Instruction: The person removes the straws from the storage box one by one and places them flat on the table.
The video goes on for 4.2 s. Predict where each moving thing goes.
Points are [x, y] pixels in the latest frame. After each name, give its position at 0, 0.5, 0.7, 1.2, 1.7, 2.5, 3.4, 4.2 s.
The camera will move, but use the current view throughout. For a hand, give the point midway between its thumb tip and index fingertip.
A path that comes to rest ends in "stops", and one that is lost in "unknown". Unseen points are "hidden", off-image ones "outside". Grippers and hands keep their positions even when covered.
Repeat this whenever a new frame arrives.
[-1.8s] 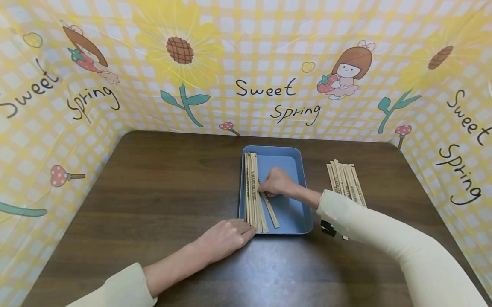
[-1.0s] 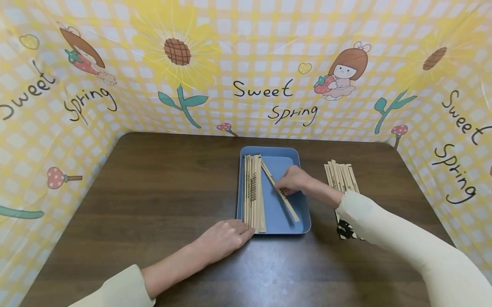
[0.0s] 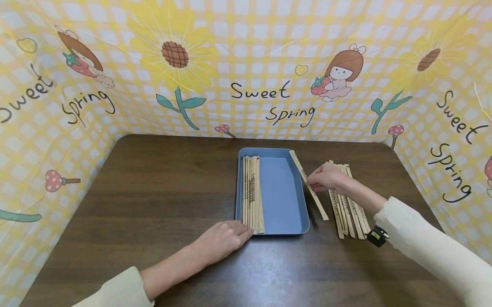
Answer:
paper-wrapped straw: [309, 185] [324, 192] [329, 194] [332, 197] [333, 198] hidden hidden hidden
right hand: [298, 181] [315, 188] [319, 191] [323, 196] [322, 197] [312, 190] [271, 187] [252, 187]

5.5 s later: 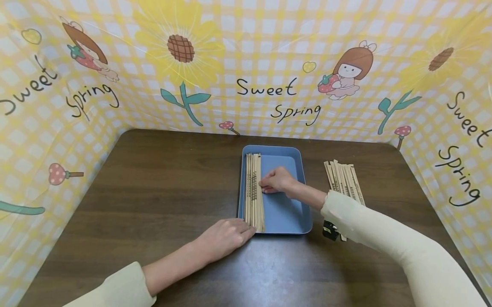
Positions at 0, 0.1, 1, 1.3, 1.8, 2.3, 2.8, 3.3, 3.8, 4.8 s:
paper-wrapped straw: [260, 192] [260, 192] [259, 191] [261, 192] [277, 189] [290, 185] [311, 188] [330, 195] [334, 197] [335, 199]
right hand: [251, 184] [251, 184] [251, 188] [254, 189] [267, 182] [279, 178] [299, 183] [319, 188] [323, 190] [324, 191]

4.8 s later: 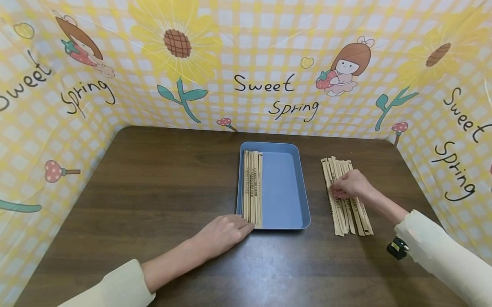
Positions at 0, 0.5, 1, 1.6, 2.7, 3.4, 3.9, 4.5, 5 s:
paper-wrapped straw: hidden hidden hidden hidden hidden hidden [249, 188] [250, 188] [262, 186]
right hand: [321, 187] [312, 177] [286, 172] [263, 174] [251, 185] [247, 186] [242, 187] [240, 187] [252, 184]

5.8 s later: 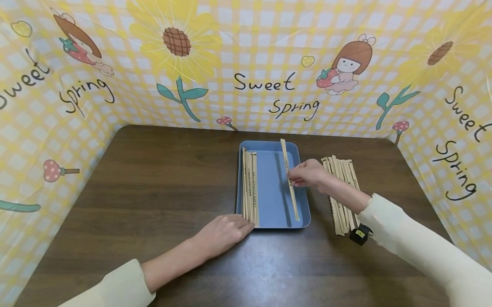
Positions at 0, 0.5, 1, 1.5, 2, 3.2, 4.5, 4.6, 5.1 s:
paper-wrapped straw: [291, 180] [314, 185] [327, 190] [327, 193] [328, 195] stops
right hand: [279, 176] [303, 180] [315, 186] [316, 190] [317, 192] [310, 182] [291, 228] stops

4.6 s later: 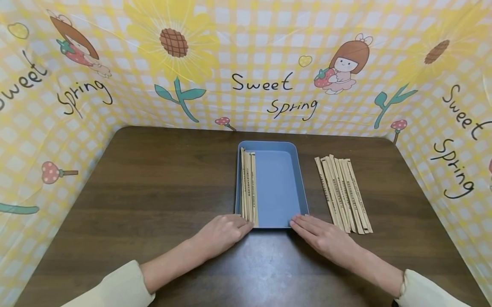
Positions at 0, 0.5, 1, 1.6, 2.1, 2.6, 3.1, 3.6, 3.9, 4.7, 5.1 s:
paper-wrapped straw: [254, 189] [254, 189] [254, 189] [254, 189] [255, 190] [265, 189] [272, 186] [272, 187] [271, 189] [269, 175] [248, 174]
left hand: [240, 225] [241, 225] [245, 225] [247, 191] [247, 182] [254, 178] [260, 181] [260, 182] [261, 184] [263, 170] [242, 168]

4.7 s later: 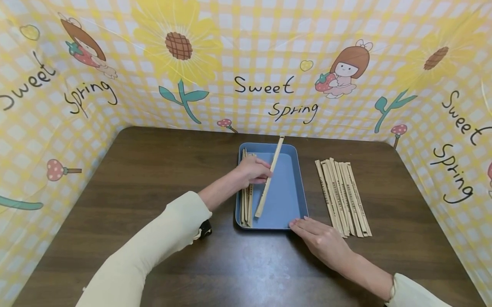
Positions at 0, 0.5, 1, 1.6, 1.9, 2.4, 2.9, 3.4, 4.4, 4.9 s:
paper-wrapped straw: [270, 177] [249, 175] [223, 183] [205, 190] stops
small bunch of paper-wrapped straws: hidden hidden hidden hidden hidden hidden [251, 189] [251, 189] [257, 189] [262, 190]
left hand: [264, 172] [243, 169] [218, 177] [201, 184] [198, 185] [197, 185] [209, 177] [236, 175] [249, 186] [248, 186]

